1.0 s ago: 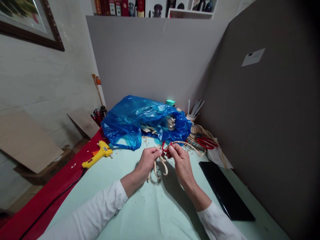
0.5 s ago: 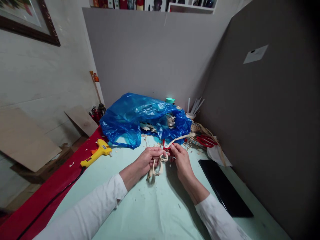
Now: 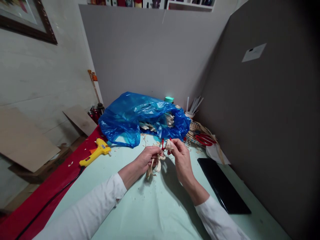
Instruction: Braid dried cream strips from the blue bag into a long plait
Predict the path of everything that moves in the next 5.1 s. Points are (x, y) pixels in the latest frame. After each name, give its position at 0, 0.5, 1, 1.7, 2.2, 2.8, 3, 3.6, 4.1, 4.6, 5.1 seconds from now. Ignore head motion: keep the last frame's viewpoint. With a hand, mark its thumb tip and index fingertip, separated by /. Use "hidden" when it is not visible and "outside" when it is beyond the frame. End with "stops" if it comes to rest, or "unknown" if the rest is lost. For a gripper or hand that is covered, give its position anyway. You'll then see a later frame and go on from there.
cream plait with red cord: (162, 151) (161, 150) (164, 154) (157, 142) (131, 122) (164, 138) (166, 138) (170, 146) (171, 144) (168, 141) (167, 140)
left hand: (163, 152)/(161, 156) (161, 158)/(159, 159) (160, 158)/(156, 163) (155, 147)/(154, 151) (133, 124)/(134, 128) (164, 142)/(169, 142) (166, 145)/(173, 140) (169, 150)/(170, 141) (171, 152)/(173, 150) (167, 150)/(169, 148) (165, 146)/(165, 157)
right hand: (170, 142)/(169, 146) (165, 146)/(164, 147) (170, 147)/(172, 149) (190, 132)/(193, 134) (180, 136)/(181, 138) unknown

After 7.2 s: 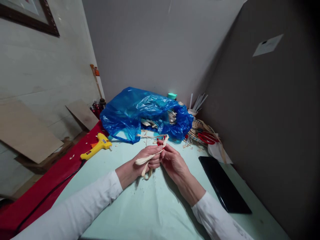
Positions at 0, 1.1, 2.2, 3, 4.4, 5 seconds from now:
cream plait with red cord: (163, 145) (159, 148) (168, 146) (167, 149) (160, 152) (161, 153)
left hand: (164, 147)/(162, 153) (160, 155)/(156, 162) (165, 153)/(157, 155) (159, 155)/(162, 158) (169, 155)/(161, 163) (165, 159)/(163, 165)
right hand: (160, 153)/(158, 142) (163, 164)/(169, 169) (162, 150)/(158, 148) (161, 155)/(161, 156) (164, 157)/(163, 153) (164, 156)/(164, 155)

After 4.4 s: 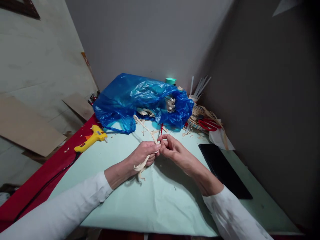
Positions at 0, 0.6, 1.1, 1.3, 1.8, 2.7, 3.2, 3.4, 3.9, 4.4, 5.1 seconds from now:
cream plait with red cord: (155, 141) (157, 142) (160, 147) (161, 148) (162, 149) (161, 148) (160, 146) (159, 147) (161, 147) (161, 147) (157, 148)
left hand: (165, 144)/(157, 153) (161, 148)/(159, 154) (166, 155)/(167, 153) (163, 158)/(165, 157) (160, 167)/(158, 177) (166, 162)/(163, 164) (164, 161)/(160, 171) (163, 162)/(159, 170) (161, 162)/(159, 168) (162, 163)/(158, 169) (161, 164)/(158, 156)
right hand: (160, 146)/(159, 142) (160, 145)/(161, 144) (158, 157)/(158, 157) (160, 160)/(161, 167) (161, 159)/(164, 176) (160, 166)/(158, 174) (162, 169)/(161, 176) (165, 167)/(167, 175) (166, 112)/(168, 108) (161, 116)/(163, 111) (203, 140)/(198, 147)

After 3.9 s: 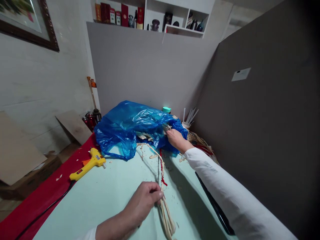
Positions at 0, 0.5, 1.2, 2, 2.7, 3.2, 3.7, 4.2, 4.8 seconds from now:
dried cream strip: hidden hidden (185, 162) (168, 179) (210, 148) (207, 132) (204, 121) (208, 137) (205, 143)
left hand: (164, 193)/(161, 199) (163, 193)/(160, 200) (164, 194)/(160, 185) (170, 196)/(165, 201) (168, 200)/(165, 205) (168, 186)/(164, 201) (168, 189)/(165, 204) (166, 194)/(167, 202) (166, 197)/(168, 205)
right hand: (165, 138)/(166, 134) (160, 141)/(161, 136) (201, 170)/(197, 176) (178, 170)/(174, 172) (210, 130)/(202, 129) (194, 139)/(197, 136) (203, 122)/(202, 123) (199, 124)/(198, 128) (172, 131)/(171, 133)

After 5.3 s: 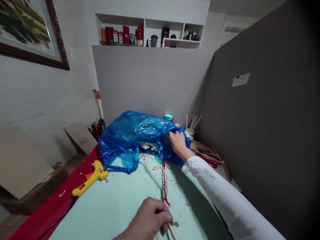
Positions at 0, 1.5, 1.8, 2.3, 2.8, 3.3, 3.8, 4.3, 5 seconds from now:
cream plait with red cord: (165, 190) (157, 140) (153, 138) (153, 140) (152, 158) (154, 176) (159, 181) (161, 182) (162, 181)
long dried cream strip: hidden hidden hidden (187, 149) (170, 188) (167, 223) outside outside outside
left hand: (172, 217)/(174, 226) (169, 143)/(165, 127) (168, 146)/(163, 131) (165, 150)/(163, 134) (160, 172)/(164, 172) (161, 196)/(159, 200) (162, 199)/(168, 206) (162, 199)/(161, 197) (166, 203)/(164, 195)
right hand: (168, 141)/(171, 137) (174, 142)/(175, 139) (176, 140)/(177, 142) (200, 154)/(200, 160) (178, 207)/(178, 208) (174, 228)/(168, 227) (167, 212)/(160, 205) (173, 231)/outside outside

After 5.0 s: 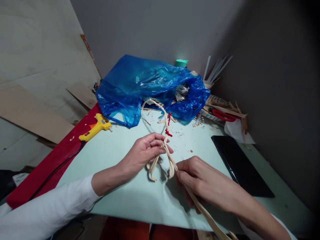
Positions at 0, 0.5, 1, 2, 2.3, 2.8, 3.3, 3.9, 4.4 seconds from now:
cream plait with red cord: (166, 130) (166, 131) (167, 131) (166, 128) (163, 129) (165, 132) (167, 135) stops
long dried cream strip: (195, 199) (195, 199) (195, 199) (186, 197) (183, 190) (179, 199) (192, 197) (163, 199) (158, 196)
left hand: (169, 148)/(167, 142) (166, 140)/(168, 141) (166, 144)/(168, 141) (164, 141)/(167, 141) (163, 142)/(164, 142) (168, 147)/(167, 146) (172, 152)/(170, 155) (173, 156)/(173, 155) (172, 154)/(175, 150)
right hand: (178, 175)/(187, 192) (179, 173)/(191, 188) (179, 172)/(190, 190) (173, 169)/(164, 177) (170, 167)/(173, 181) (167, 157)/(170, 170) (169, 160)/(181, 173) (166, 164)/(172, 175) (165, 153)/(160, 158)

